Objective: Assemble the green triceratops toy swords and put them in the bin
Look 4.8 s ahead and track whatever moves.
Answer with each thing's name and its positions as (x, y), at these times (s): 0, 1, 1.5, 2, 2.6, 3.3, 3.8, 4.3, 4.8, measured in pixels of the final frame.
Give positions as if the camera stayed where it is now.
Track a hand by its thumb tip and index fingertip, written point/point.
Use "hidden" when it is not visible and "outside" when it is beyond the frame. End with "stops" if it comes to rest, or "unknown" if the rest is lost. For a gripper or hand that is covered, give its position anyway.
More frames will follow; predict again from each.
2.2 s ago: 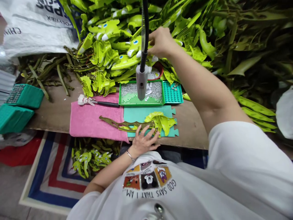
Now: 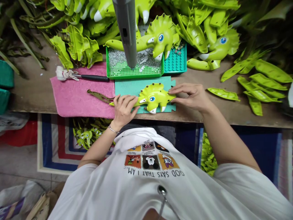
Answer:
green triceratops shell with blue eye: (150, 99) (151, 91) (135, 88) (150, 90) (154, 101) (154, 100) (144, 98) (139, 95) (139, 96)
short olive openwork blade: (103, 98) (104, 96) (99, 94) (94, 92) (107, 98) (108, 98) (92, 92) (94, 94) (95, 95)
left hand: (139, 106)/(138, 99) (137, 100)/(141, 90) (119, 94)/(117, 83) (112, 98)/(115, 92) (157, 118)/(155, 93) (158, 117)/(154, 91) (147, 113)/(146, 90) (142, 104)/(138, 84) (143, 106)/(137, 84)
right hand: (169, 101)/(169, 95) (163, 100)/(166, 86) (151, 93)/(148, 86) (117, 98)/(119, 99) (163, 118)/(160, 112) (172, 111)/(169, 106) (167, 93)/(164, 96) (239, 46)/(258, 30) (240, 44)/(228, 40)

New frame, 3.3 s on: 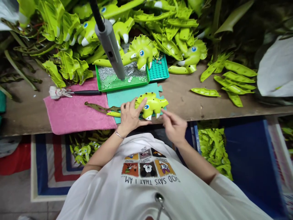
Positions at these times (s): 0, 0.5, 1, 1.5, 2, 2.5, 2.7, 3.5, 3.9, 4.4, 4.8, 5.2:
green triceratops shell with blue eye: (146, 106) (135, 105) (131, 103) (131, 104) (132, 105) (131, 105) (131, 105) (131, 106) (130, 106) (130, 108) (123, 101) (113, 109)
short olive openwork blade: (102, 109) (85, 106) (88, 107) (89, 109) (91, 110) (90, 109) (90, 109) (92, 103) (92, 103) (92, 103) (66, 83) (49, 90)
long olive openwork blade: hidden hidden hidden (220, 17) (218, 43) (215, 83) (207, 71) (199, 68) (210, 69) (197, 85) (194, 93) (176, 96)
left hand: (152, 122)/(145, 98) (141, 119)/(136, 97) (135, 111)/(129, 93) (136, 113)/(128, 94) (140, 115)/(128, 96) (138, 114)/(128, 97) (137, 114)/(128, 99) (137, 115)/(132, 100) (136, 114)/(131, 99) (136, 115)/(133, 100) (131, 123)/(124, 107) (129, 117)/(128, 101)
right hand: (163, 114)/(160, 110) (154, 99)/(153, 101) (209, 52)/(220, 39) (208, 51)/(198, 49) unknown

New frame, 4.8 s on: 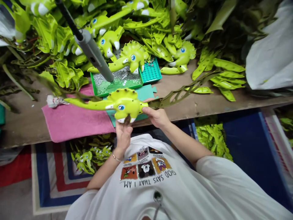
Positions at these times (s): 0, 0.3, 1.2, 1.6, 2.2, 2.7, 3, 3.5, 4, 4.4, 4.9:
green triceratops shell with blue eye: (118, 105) (109, 114) (105, 110) (103, 112) (98, 112) (102, 111) (107, 110) (103, 111) (100, 113) (104, 113) (104, 112)
short olive openwork blade: (62, 94) (46, 101) (51, 105) (46, 107) (42, 107) (51, 107) (58, 105) (50, 104) (44, 98) (63, 98) (68, 102)
long olive openwork blade: (183, 93) (168, 97) (160, 91) (156, 92) (147, 93) (150, 95) (153, 98) (150, 100) (160, 103) (157, 102) (152, 102)
olive handle cover: hidden hidden hidden hidden hidden (197, 61) (134, 112) (130, 111) (130, 115) (127, 116) (131, 112)
left hand: (127, 126)/(120, 111) (125, 121)/(123, 106) (120, 117)/(114, 107) (118, 118)/(112, 108) (113, 116)/(109, 110) (116, 116)/(111, 109) (121, 116)/(118, 109) (121, 117)/(116, 108) (123, 118)/(115, 111) (128, 126)/(136, 129) (134, 114)/(134, 106)
right hand: (141, 110)/(139, 103) (186, 81)/(184, 76) (214, 55)/(216, 48) (213, 64)/(219, 55) (207, 68)/(211, 55) (200, 66)/(192, 58) (146, 110)/(134, 116) (136, 115)/(126, 110) (132, 118)/(127, 111) (130, 118)/(128, 116) (204, 85)/(200, 78)

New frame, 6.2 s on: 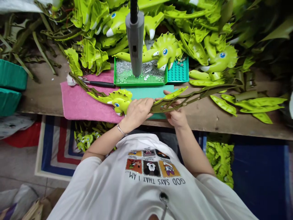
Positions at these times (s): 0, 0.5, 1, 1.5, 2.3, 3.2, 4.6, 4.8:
short olive openwork blade: (86, 88) (85, 94) (85, 98) (85, 99) (85, 98) (86, 98) (81, 100) (81, 99)
long olive openwork blade: (197, 96) (192, 97) (185, 86) (181, 91) (177, 95) (174, 96) (170, 96) (168, 96)
narrow green blade cover: (174, 94) (171, 91) (186, 97) (174, 108) (164, 104) (167, 104) hidden hidden
left hand: (150, 113)/(150, 105) (150, 113)/(152, 105) (152, 113)/(147, 103) (152, 118)/(148, 103) (151, 115)/(150, 104) (154, 107)/(152, 109) (158, 99)/(146, 110) (156, 114)/(150, 113)
right hand: (162, 107)/(162, 94) (169, 103)/(168, 94) (167, 101)/(169, 95) (156, 113)/(160, 104) (155, 114)/(157, 106) (216, 102)/(220, 88) (165, 108)/(160, 102) (164, 107)/(161, 102)

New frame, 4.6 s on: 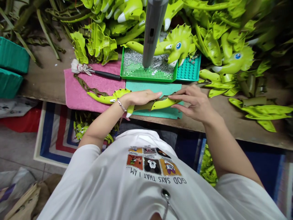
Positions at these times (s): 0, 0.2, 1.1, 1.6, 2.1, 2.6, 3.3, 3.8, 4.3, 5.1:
green triceratops shell with blue eye: (118, 98) (118, 98) (120, 99) (116, 88) (116, 94) (112, 94) (117, 103) (137, 101) (136, 98) (128, 97)
short olive openwork blade: (86, 87) (87, 87) (85, 85) (75, 74) (78, 81) (79, 82) (82, 88) (97, 81) (99, 82) (99, 83)
long olive openwork blade: (179, 94) (177, 93) (179, 94) (180, 91) (175, 92) (173, 95) (171, 98) (187, 96) stops
olive handle cover: (143, 106) hidden hidden hidden hidden (139, 98) (140, 108) (163, 105) (162, 103) hidden
narrow green blade cover: (165, 103) (166, 103) (165, 104) (182, 93) (175, 97) (169, 101) (161, 106) (183, 105) (176, 102) (177, 102)
left hand: (166, 95)/(151, 105) (162, 110)/(155, 109) (148, 108)/(156, 97) (154, 97)/(162, 83) (153, 101)/(159, 93) (173, 96)/(173, 93) (114, 110)/(120, 93) (128, 102)/(133, 91) (124, 97)/(126, 86) (147, 90)/(152, 87)
right hand: (171, 105)/(167, 98) (171, 104)/(168, 98) (182, 97)/(182, 100) (157, 99)/(152, 96) (154, 104)/(151, 102) (179, 97)/(179, 93) (174, 103)/(167, 96) (198, 96)/(189, 89) (165, 70)/(161, 73) (155, 88)/(151, 87)

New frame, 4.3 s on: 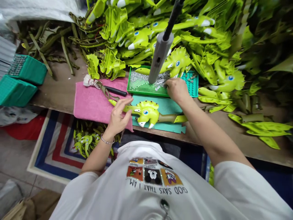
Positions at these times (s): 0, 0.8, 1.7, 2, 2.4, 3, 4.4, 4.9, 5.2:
green triceratops shell with blue eye: (144, 112) (137, 111) (137, 111) (137, 111) (137, 111) (137, 111) (135, 115) (140, 115) (139, 114)
long olive openwork blade: (190, 112) (191, 112) (191, 112) (191, 112) (191, 112) hidden (184, 115) hidden hidden
narrow green blade cover: (181, 119) (181, 118) (181, 118) (181, 118) (181, 118) (181, 118) (171, 122) (175, 121) (173, 123)
left hand: (131, 110)/(134, 100) (152, 104)/(157, 102) (143, 117)/(142, 113) (132, 118)/(132, 115) (122, 115)/(121, 116) (121, 110)/(120, 110) (121, 108)/(112, 104) (146, 127)/(142, 120) (145, 124)/(144, 118)
right hand: (167, 86)/(164, 88) (160, 104)/(156, 103) (148, 117)/(144, 112) (141, 114)/(140, 113) (142, 111)/(139, 110) (165, 88)/(163, 81) (144, 129)/(138, 131) (147, 83)/(155, 60) (140, 74)/(146, 61)

